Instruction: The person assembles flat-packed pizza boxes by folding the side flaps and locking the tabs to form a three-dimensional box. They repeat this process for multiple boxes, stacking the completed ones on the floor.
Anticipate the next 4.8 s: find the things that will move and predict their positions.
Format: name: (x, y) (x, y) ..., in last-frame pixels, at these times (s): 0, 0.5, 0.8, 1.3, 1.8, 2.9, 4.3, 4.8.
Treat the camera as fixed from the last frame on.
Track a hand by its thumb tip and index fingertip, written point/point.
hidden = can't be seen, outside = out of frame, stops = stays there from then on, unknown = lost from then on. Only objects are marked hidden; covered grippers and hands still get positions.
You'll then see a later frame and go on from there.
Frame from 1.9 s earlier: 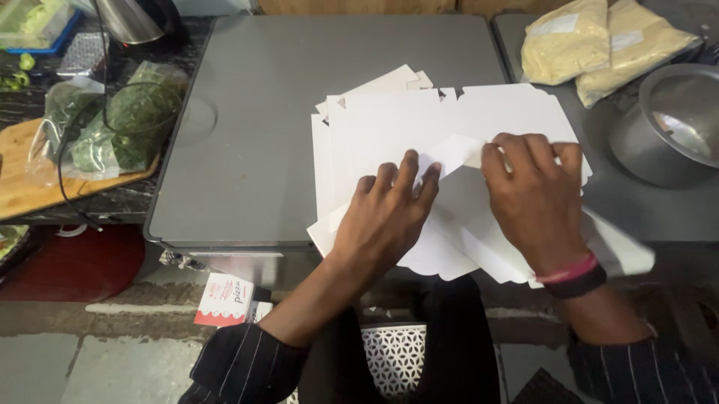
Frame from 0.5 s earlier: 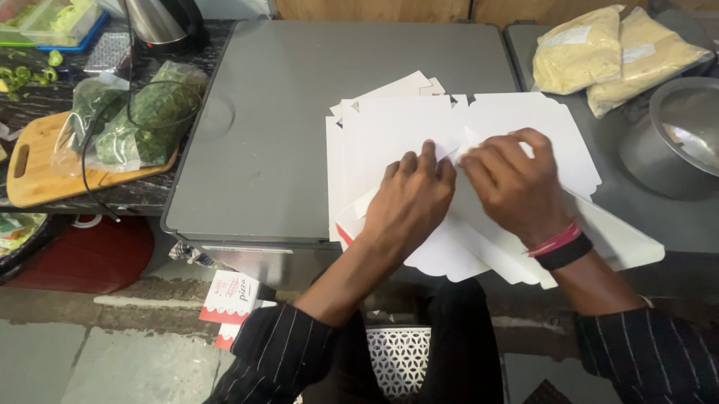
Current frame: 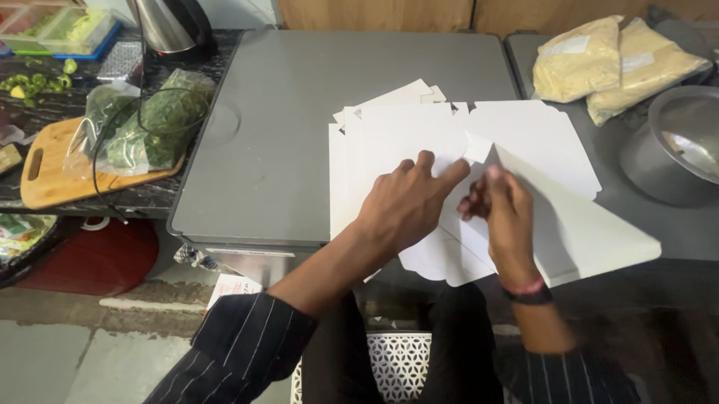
white and red pizza box: (483, 224) (478, 222) (476, 221) (459, 183) (450, 211) (443, 224) (432, 218) (432, 217)
left hand: (435, 188)/(452, 165) (442, 172)/(431, 175) (454, 169)/(436, 176) (361, 140)/(360, 129) (373, 187)/(376, 183) (362, 250)/(379, 199) (374, 257)/(376, 217) (373, 266)/(375, 222)
right hand: (498, 167)/(482, 188) (480, 157)/(474, 176) (467, 159)/(466, 181) (630, 308)/(672, 291) (518, 193)/(525, 188) (523, 261)/(501, 198) (490, 272)/(493, 240) (501, 270)/(491, 240)

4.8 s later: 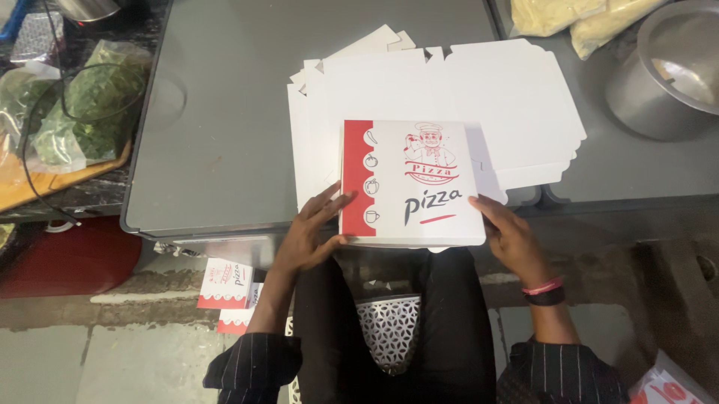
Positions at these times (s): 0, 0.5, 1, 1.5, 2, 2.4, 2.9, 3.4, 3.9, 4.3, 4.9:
white and red pizza box: (410, 182) (414, 184) (421, 181) (419, 180) (410, 182) (388, 176) (381, 177) (436, 189) (467, 173) (459, 177) (464, 178)
left hand: (351, 242)/(349, 194) (354, 251)/(352, 199) (367, 240)/(351, 227) (357, 236)/(355, 228) (344, 234)/(344, 228) (299, 219)/(309, 216) (297, 219)/(293, 204) (350, 238)/(355, 217) (392, 226)/(396, 187) (375, 206)/(388, 185) (398, 237)/(413, 217)
right hand: (486, 227)/(474, 198) (485, 228)/(477, 203) (500, 231)/(495, 201) (481, 248)/(487, 208) (470, 253)/(485, 209) (433, 251)/(445, 224) (404, 261)/(411, 232) (387, 279)/(396, 252) (407, 249)/(422, 227) (414, 255)/(427, 237) (415, 267)/(438, 240)

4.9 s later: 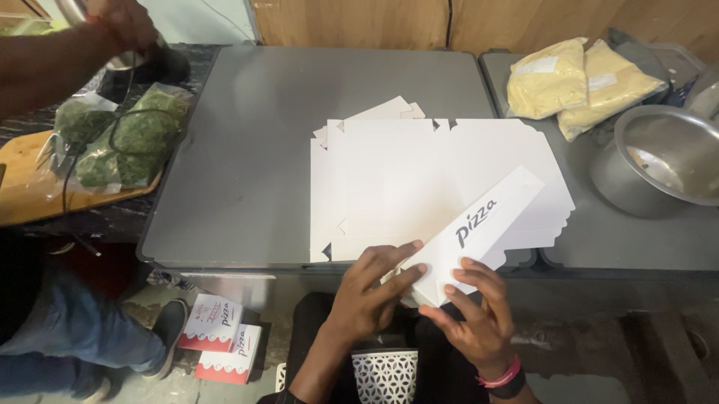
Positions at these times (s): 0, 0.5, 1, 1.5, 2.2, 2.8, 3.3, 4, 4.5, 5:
white and red pizza box: (470, 233) (487, 241) (517, 263) (461, 252) (432, 253) (424, 220) (414, 217) (413, 216) (418, 217) (430, 213)
left hand: (407, 284)/(423, 265) (440, 306)/(446, 277) (441, 309)/(417, 263) (382, 280)/(393, 248) (380, 300)/(383, 256) (378, 278)/(350, 236) (448, 307)/(441, 280) (433, 294)/(434, 284) (365, 269)/(371, 257) (390, 273)/(388, 259)
right hand: (421, 314)/(445, 289) (457, 317)/(487, 293) (541, 338)/(580, 307) (550, 307)/(553, 275) (508, 299)/(508, 278) (472, 285)/(483, 260) (474, 282)/(472, 256) (470, 285)/(460, 269) (467, 277)/(468, 267) (480, 280)/(484, 264)

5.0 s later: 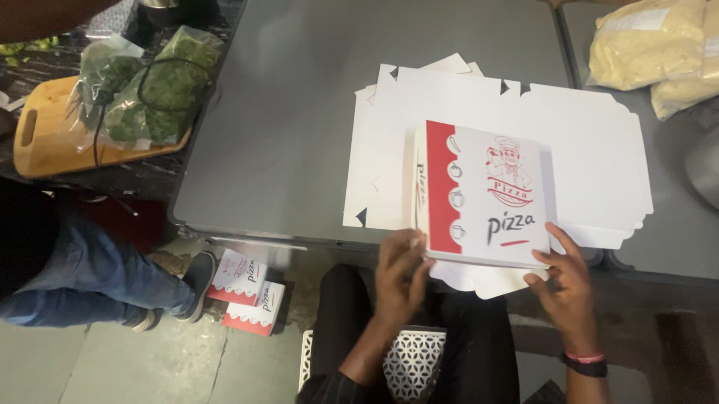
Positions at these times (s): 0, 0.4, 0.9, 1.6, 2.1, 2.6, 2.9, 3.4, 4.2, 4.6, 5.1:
white and red pizza box: (481, 195) (485, 196) (481, 192) (488, 184) (491, 180) (490, 185) (490, 184) (488, 183) (496, 249) (434, 254) (379, 296)
left hand: (431, 258)/(430, 243) (443, 262)/(437, 245) (426, 247)/(413, 225) (418, 227)/(411, 217) (422, 220)/(411, 215) (421, 220)/(411, 212) (422, 221)/(409, 210) (426, 230)/(415, 206) (492, 323)/(452, 263) (369, 284)/(364, 259) (334, 291)/(352, 270)
right hand: (529, 273)/(534, 256) (531, 266)/(541, 254) (529, 262)/(533, 253) (530, 262)/(527, 252) (507, 263)/(510, 257) (439, 226)/(432, 209) (442, 229)/(427, 215) (512, 263)/(538, 233) (576, 305)/(567, 288) (502, 338)/(534, 296) (430, 353)/(451, 319)

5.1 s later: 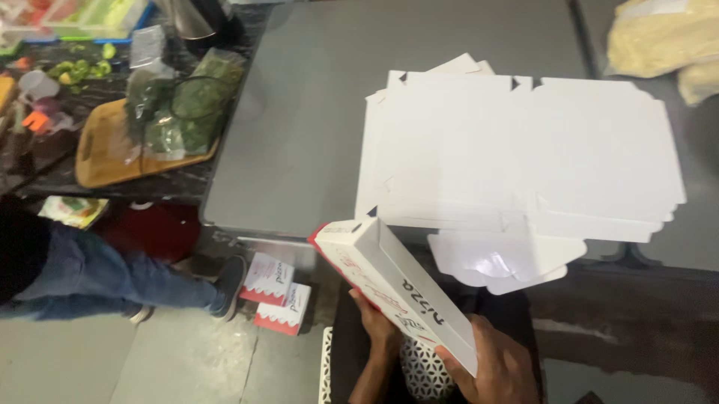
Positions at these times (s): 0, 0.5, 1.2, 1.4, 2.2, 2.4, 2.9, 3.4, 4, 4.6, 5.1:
white and red pizza box: (395, 294) (461, 373) (457, 381) (439, 383) (475, 386) (455, 388) outside outside outside outside (314, 360)
left hand: (353, 290)/(371, 271) (410, 386)/(414, 339) (425, 369)/(427, 357) (394, 375)/(394, 361) outside/(461, 371) outside/(383, 379) outside/(311, 403) outside/(296, 390) outside outside outside/(306, 395)
right hand: (443, 349)/(464, 316) (482, 375)/(501, 335) (517, 396)/(518, 380) (512, 398)/(514, 383) (489, 351)/(478, 347) (463, 338)/(455, 328) (392, 369)/(391, 338) outside/(385, 379) outside/(389, 395) (435, 385)/(433, 342) (388, 375)/(382, 340)

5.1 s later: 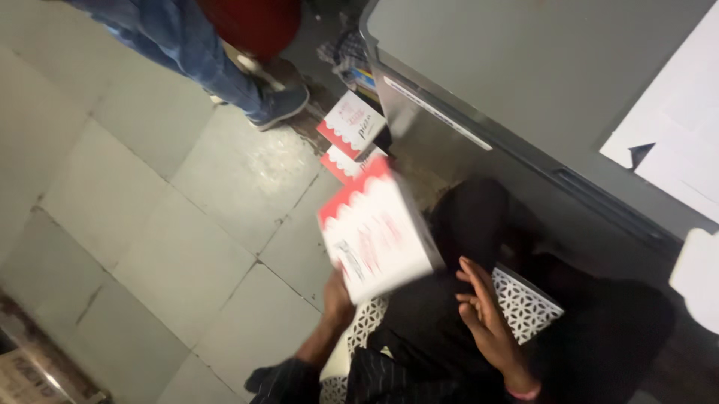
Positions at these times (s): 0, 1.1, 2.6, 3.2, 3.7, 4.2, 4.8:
white and red pizza box: (376, 233) (353, 112) stops
flat white pizza box blank: (688, 112) (688, 112) outside outside outside outside outside
left hand: (342, 263)/(360, 261) (372, 209)/(366, 203) (619, 163)/(678, 145) (632, 174)/(628, 156) (622, 180)/(661, 128) (615, 186)/(621, 132) (590, 152)/(606, 127)
right hand: (462, 304)/(467, 266) (665, 364)/(695, 343) outside (686, 218)/(696, 195) (639, 194)/(689, 145) (715, 258)/outside outside

